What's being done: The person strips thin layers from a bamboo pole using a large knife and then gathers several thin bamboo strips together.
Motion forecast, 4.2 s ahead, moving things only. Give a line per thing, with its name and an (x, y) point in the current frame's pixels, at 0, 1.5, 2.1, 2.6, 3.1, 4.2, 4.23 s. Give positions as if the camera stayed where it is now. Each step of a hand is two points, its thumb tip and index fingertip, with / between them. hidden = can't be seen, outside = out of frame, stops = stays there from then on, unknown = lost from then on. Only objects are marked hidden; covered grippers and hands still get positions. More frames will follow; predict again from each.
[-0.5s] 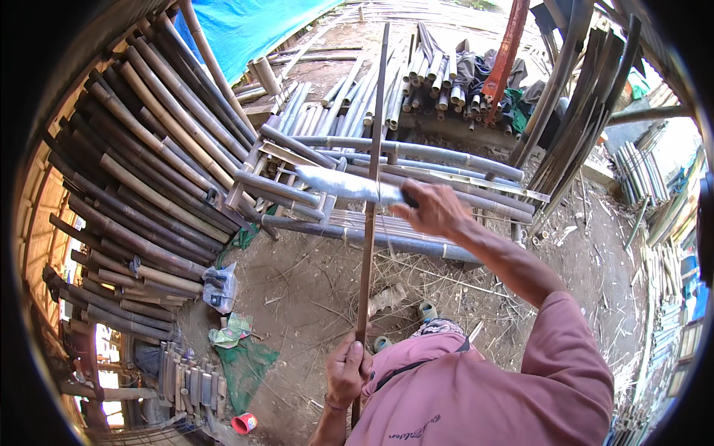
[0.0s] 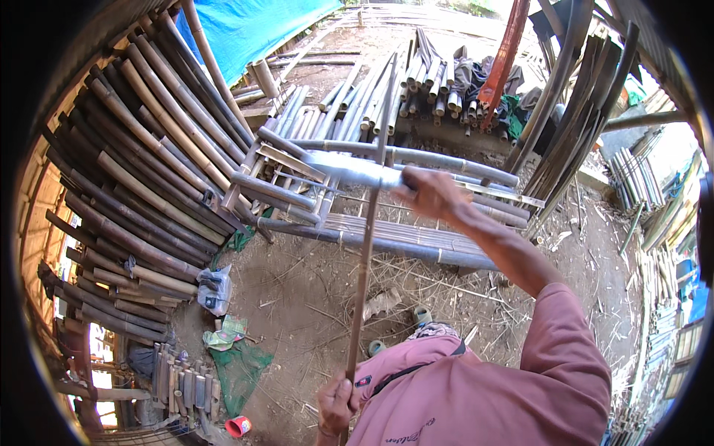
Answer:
large steel knife: (371, 174) (354, 256) (371, 222) (420, 146) (458, 97) (320, 269) (323, 247)
long thin bamboo strip: (367, 245) (360, 231) (365, 250) (379, 277) (399, 275) (322, 275) (324, 275)
left hand: (346, 381)/(355, 369) (362, 332)/(363, 321) (364, 356)/(367, 348) (346, 425)/(350, 423) (334, 433)/(338, 431) (323, 300)/(332, 287) (324, 301)/(334, 287)
right hand: (391, 199)/(409, 190) (372, 266)/(390, 253) (381, 234)/(404, 218) (422, 161)/(444, 159) (468, 111)/(484, 120) (339, 284)/(357, 264) (340, 276)/(359, 260)

